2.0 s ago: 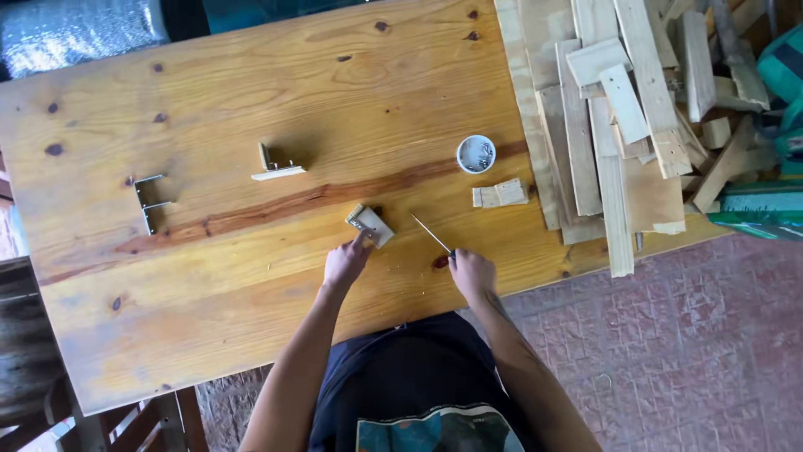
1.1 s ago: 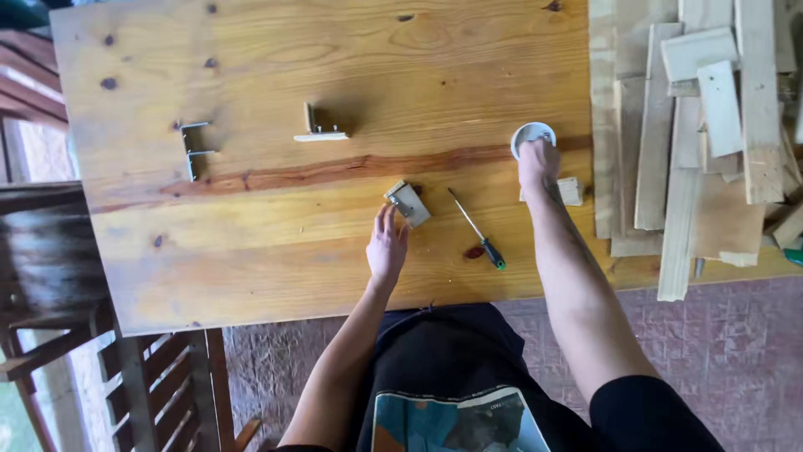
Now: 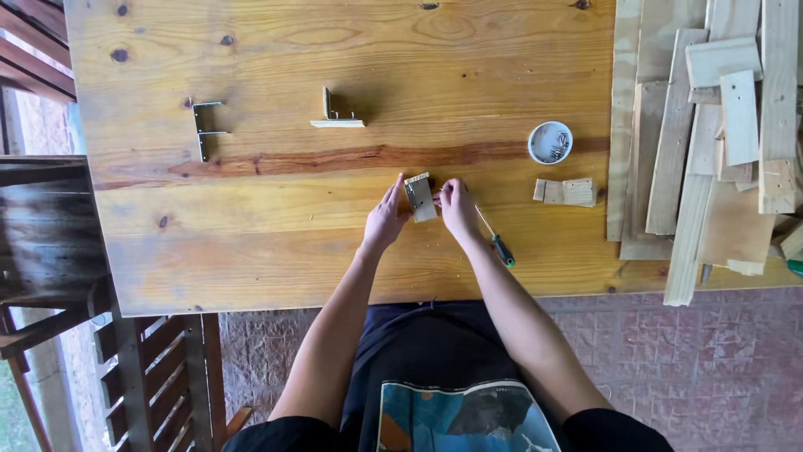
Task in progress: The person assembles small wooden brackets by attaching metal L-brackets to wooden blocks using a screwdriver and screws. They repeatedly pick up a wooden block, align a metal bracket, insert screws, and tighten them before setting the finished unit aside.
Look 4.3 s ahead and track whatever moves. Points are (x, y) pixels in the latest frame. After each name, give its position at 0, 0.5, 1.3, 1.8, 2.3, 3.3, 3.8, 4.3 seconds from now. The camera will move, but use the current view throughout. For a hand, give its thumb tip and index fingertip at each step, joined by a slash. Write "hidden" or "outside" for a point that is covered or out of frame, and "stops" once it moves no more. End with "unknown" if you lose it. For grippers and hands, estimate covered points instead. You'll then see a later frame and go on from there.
screwdriver with green and black handle: (491, 231) (491, 231) (491, 231) (491, 231) (491, 231) (491, 231) (490, 227) (459, 213)
L-shaped wooden assembly with metal bracket: (420, 197) (418, 196) (416, 189) (414, 188) (411, 187) (411, 184) (417, 197) (418, 197)
small metal screw: (437, 195) (434, 192) hidden hidden hidden (409, 190) stops
left hand: (411, 217)/(402, 172) (415, 226)/(399, 172) (420, 227)/(401, 177) (422, 226)/(403, 180) (421, 227)/(395, 173) (406, 196)/(407, 191) stops
right hand: (446, 186)/(446, 187) (439, 190)/(439, 189) (418, 193)/(424, 193) (415, 195)/(421, 197) (414, 194)/(418, 192) (412, 192)/(414, 191) (477, 247)/(505, 233) (469, 221)/(469, 211)

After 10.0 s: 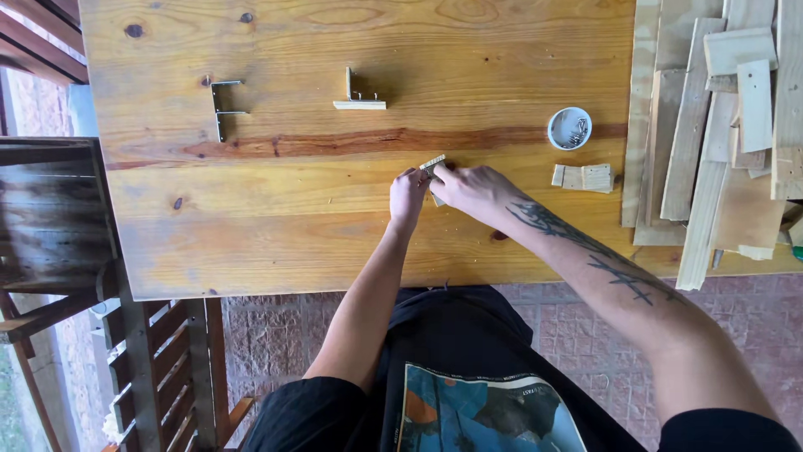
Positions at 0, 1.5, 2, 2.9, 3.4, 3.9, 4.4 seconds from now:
L-shaped wooden assembly with metal bracket: (433, 172) (435, 194) (443, 194) (358, 39) (356, 23) (359, 31) (362, 31)
left hand: (428, 181)/(426, 180) (427, 194)/(425, 191) (434, 210)/(430, 189) (360, 82)/(360, 78) (355, 70)/(352, 46) (355, 84)/(354, 61) (354, 81)/(358, 62)
right hand: (453, 187)/(452, 188) (530, 229)/(538, 229) (452, 209)/(452, 172) (375, 30)/(379, 41) (380, 15)/(380, 22) (376, 27)/(371, 11) (387, 115)/(384, 106)

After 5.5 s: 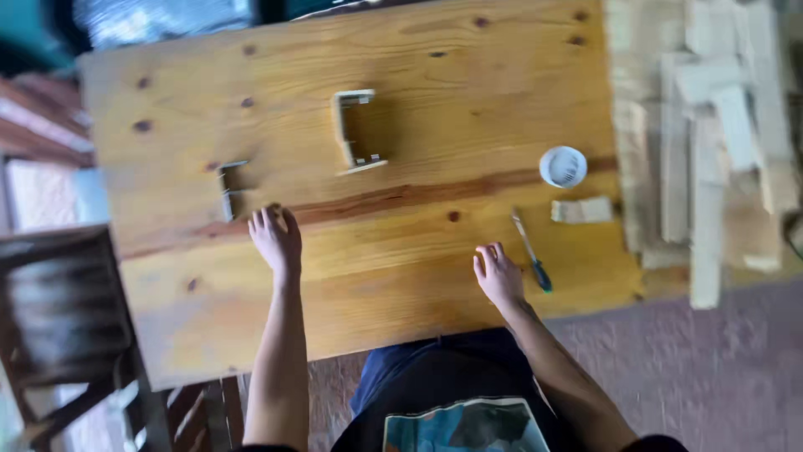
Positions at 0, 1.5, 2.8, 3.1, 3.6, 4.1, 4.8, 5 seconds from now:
small wooden block: (596, 208) (522, 246) (434, 238) (434, 238) (435, 237) (430, 238) stops
metal L-bracket: (228, 195) (228, 195) (279, 205) (420, 248) (432, 232) (428, 230) stops
left hand: (282, 212)/(278, 207) (496, 256)/(504, 230) (276, 214)/(280, 218) (406, 260)/(406, 258) (421, 237)/(416, 232) (425, 246)/(417, 217) (423, 246)/(415, 209) (423, 246)/(415, 209)
right hand: (475, 257)/(477, 250) (525, 257)/(523, 235) (438, 258)/(437, 248) (438, 255)/(433, 243) (447, 231)/(445, 227) (441, 229)/(438, 223) (437, 228)/(434, 220) (434, 227)/(434, 221)

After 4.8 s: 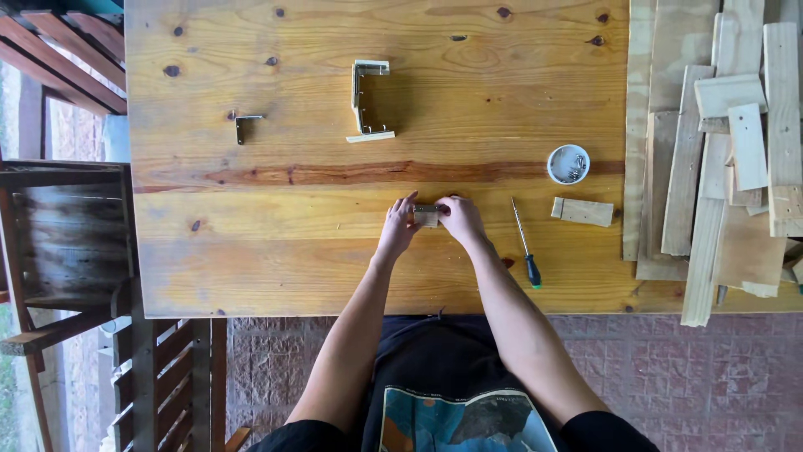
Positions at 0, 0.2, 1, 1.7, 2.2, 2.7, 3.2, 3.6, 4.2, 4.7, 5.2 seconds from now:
small metal screw: hidden hidden hidden hidden hidden (465, 199) (446, 209) (442, 210) (445, 208) (443, 208) hidden
left hand: (421, 227)/(417, 188) (421, 227)/(417, 188) (440, 238)/(434, 212) (445, 226)/(432, 207) (436, 229)/(433, 207) (435, 229)/(436, 206) (436, 226)/(438, 203) (434, 226)/(439, 204) (441, 216)/(442, 208) (441, 212)/(443, 205) (438, 208)/(440, 204)
right hand: (437, 210)/(435, 203) (435, 210)/(435, 204) (439, 210)/(435, 207) (579, 154)/(577, 153) (567, 150)/(572, 150) (464, 196)/(463, 193) (448, 207)/(447, 203) (441, 209)/(442, 205) (446, 207)/(445, 205) (445, 207)/(443, 205) (518, 255)/(538, 253)

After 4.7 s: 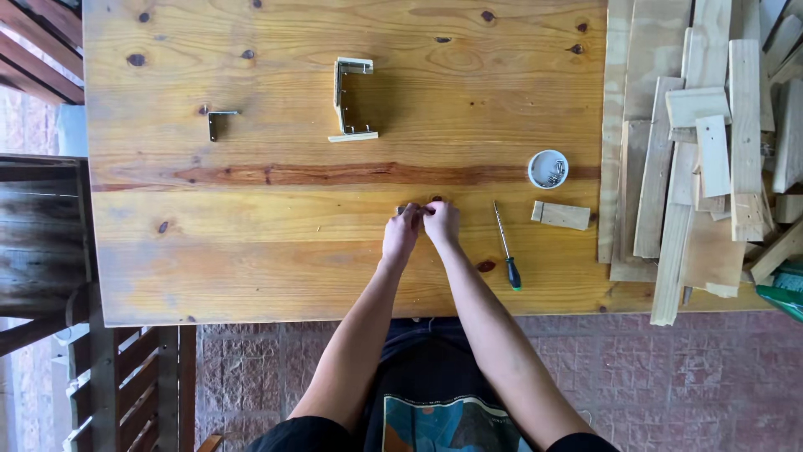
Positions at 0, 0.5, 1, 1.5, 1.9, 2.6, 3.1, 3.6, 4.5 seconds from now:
screwdriver with green and black handle: (507, 249) (503, 247) (460, 227) (450, 226) (450, 222) (423, 208) stops
right hand: (422, 208)/(420, 206) (495, 257)/(513, 256) (466, 236)/(469, 225) (458, 231)/(457, 222) (460, 230)/(458, 220) (443, 208)/(445, 214) (441, 211)/(440, 214) (439, 206)/(440, 209) (438, 214)/(441, 215)

